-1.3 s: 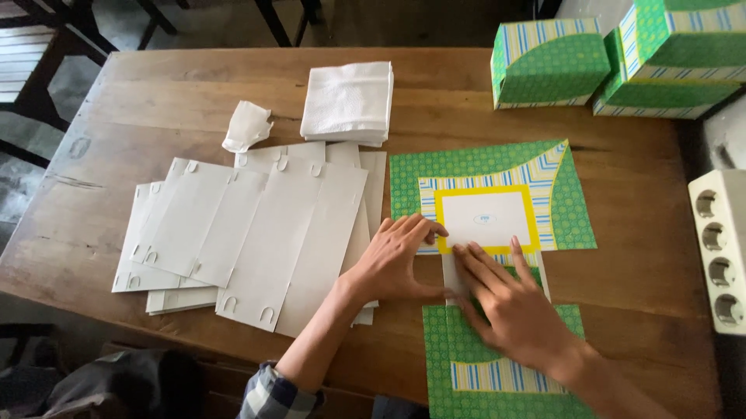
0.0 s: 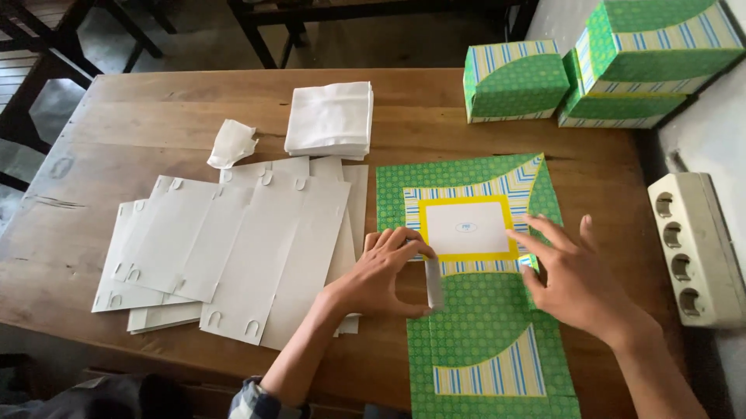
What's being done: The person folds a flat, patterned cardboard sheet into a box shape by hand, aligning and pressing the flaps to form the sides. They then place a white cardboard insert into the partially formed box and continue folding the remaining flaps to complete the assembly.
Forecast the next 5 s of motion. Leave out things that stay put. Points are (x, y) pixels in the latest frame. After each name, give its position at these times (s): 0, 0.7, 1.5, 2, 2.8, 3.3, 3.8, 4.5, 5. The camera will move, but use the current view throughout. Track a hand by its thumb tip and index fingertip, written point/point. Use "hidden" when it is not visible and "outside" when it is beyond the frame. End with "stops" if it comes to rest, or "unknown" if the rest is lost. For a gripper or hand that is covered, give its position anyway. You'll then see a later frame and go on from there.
left hand: (429, 312)/(434, 261) (424, 288)/(428, 252) (517, 321)/(503, 271) (505, 317)/(504, 269) (503, 315)/(504, 269) (504, 316)/(505, 271) (505, 316)/(505, 269) (505, 316)/(505, 272) (497, 315)/(499, 273)
right hand: (523, 270)/(505, 227) (535, 266)/(549, 258) (524, 261)/(522, 243) (518, 268)/(521, 200) (521, 291)/(520, 204) (517, 269)/(520, 206) (522, 303)/(522, 205) (519, 269)/(518, 210) (527, 285)/(496, 225)

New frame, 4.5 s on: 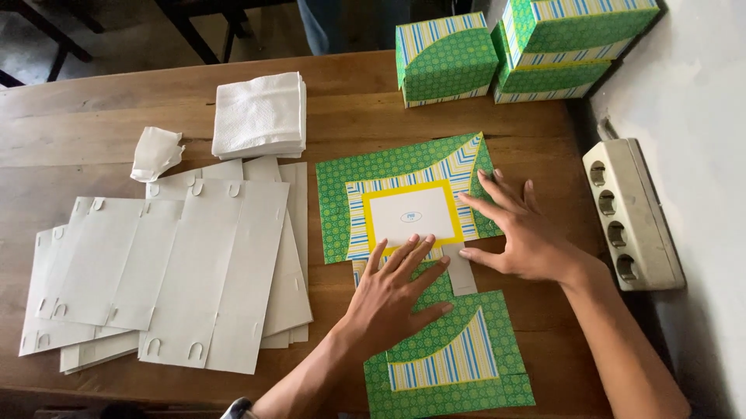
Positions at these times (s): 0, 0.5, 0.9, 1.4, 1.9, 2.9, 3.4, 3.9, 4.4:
left hand: (450, 308)/(447, 262) (440, 308)/(441, 264) (373, 323)/(345, 290) (388, 333)/(377, 285) (367, 264)/(356, 251) (383, 296)/(359, 252) (383, 300)/(359, 252) (381, 305)/(360, 253) (369, 273)/(357, 252)
right hand: (463, 256)/(458, 196) (472, 272)/(436, 215) (439, 282)/(408, 269) (390, 284)/(411, 271) stops

